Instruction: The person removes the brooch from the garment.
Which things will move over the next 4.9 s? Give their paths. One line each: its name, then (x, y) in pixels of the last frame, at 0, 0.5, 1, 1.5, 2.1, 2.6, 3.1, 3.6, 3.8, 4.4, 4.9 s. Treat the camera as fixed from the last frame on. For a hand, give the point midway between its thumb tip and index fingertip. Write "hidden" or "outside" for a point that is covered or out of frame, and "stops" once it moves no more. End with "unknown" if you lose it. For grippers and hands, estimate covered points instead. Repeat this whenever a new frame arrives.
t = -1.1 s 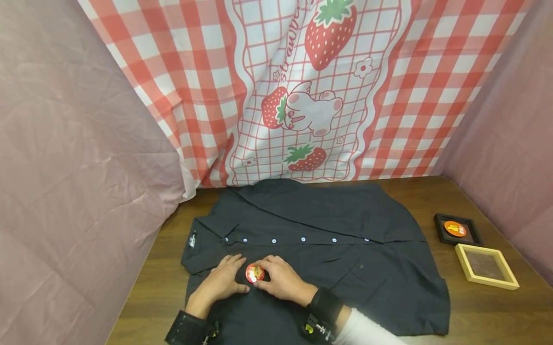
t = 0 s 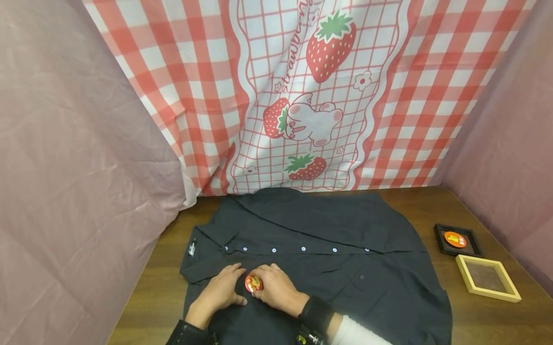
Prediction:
round red brooch: (254, 283) (253, 283) (255, 283) (257, 284) (259, 284) (261, 284) (264, 283) (264, 283) (265, 283) stops
right hand: (257, 283) (257, 284) (258, 284) (260, 285) (261, 286) (263, 286) (265, 286) (266, 286) (267, 285) stops

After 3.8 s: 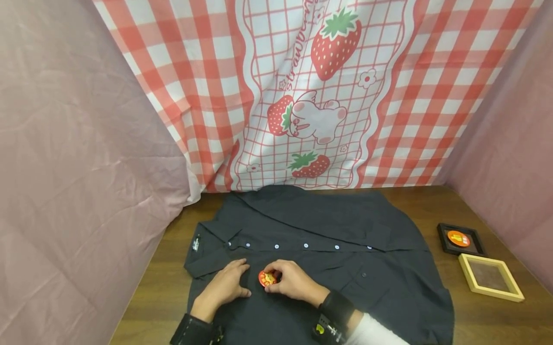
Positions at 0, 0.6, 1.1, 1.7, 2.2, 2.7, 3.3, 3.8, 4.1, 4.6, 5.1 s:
round red brooch: (268, 279) (270, 278) (271, 276) (271, 271) (269, 268) (269, 266) (270, 263) (267, 261) (267, 260) (271, 261) (273, 260)
left hand: (255, 280) (256, 279) (258, 276) (262, 270) (267, 264) (269, 262) (271, 259) stops
right hand: (269, 281) (271, 281) (272, 278) (272, 273) (272, 271) (272, 268) (274, 264) (275, 261) stops

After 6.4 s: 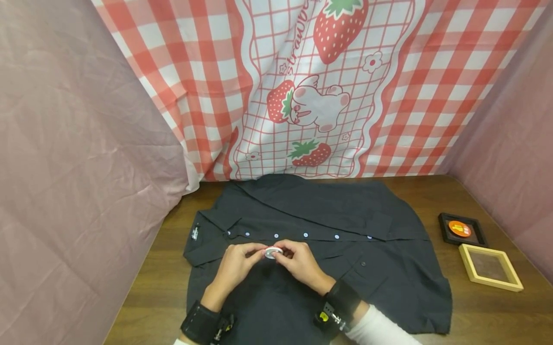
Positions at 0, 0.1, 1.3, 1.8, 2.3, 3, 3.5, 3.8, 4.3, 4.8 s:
round red brooch: (273, 252) (273, 252) (273, 254) (271, 255) (272, 256) (274, 257) (276, 258) (277, 257) (279, 258) (286, 257)
right hand: (277, 252) (277, 252) (277, 255) (275, 255) (277, 255) (278, 259) (277, 260) (277, 261) (279, 260) (286, 259)

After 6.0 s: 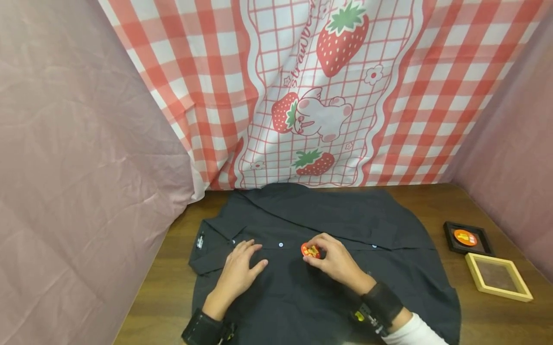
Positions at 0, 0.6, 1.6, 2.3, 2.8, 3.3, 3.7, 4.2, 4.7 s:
round red brooch: (311, 251) (318, 247) (334, 242) (346, 243) (355, 245) (365, 245) (374, 243) (384, 243) (395, 243)
right hand: (309, 252) (317, 248) (332, 242) (343, 243) (353, 245) (364, 243) (371, 243) (382, 240) (392, 240)

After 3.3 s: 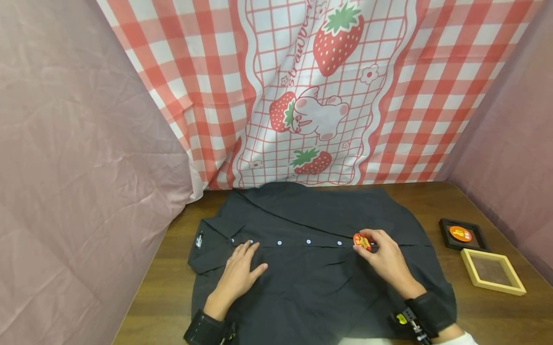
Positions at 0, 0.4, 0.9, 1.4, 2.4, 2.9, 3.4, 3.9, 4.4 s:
round red brooch: (363, 242) (371, 240) (381, 239) (392, 239) (421, 242) (436, 242) (451, 244) (465, 248) (479, 252)
right hand: (361, 240) (368, 240) (379, 237) (389, 237) (418, 238) (431, 237) (447, 240) (462, 242) (475, 247)

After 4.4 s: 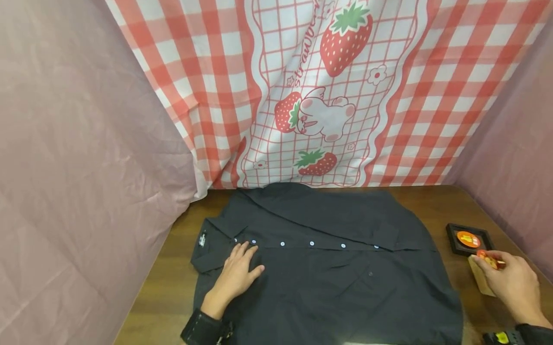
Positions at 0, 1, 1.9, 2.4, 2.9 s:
round red brooch: (487, 259) (495, 269) (494, 275) stops
right hand: (483, 254) (493, 267) (499, 276) (493, 275) (491, 272)

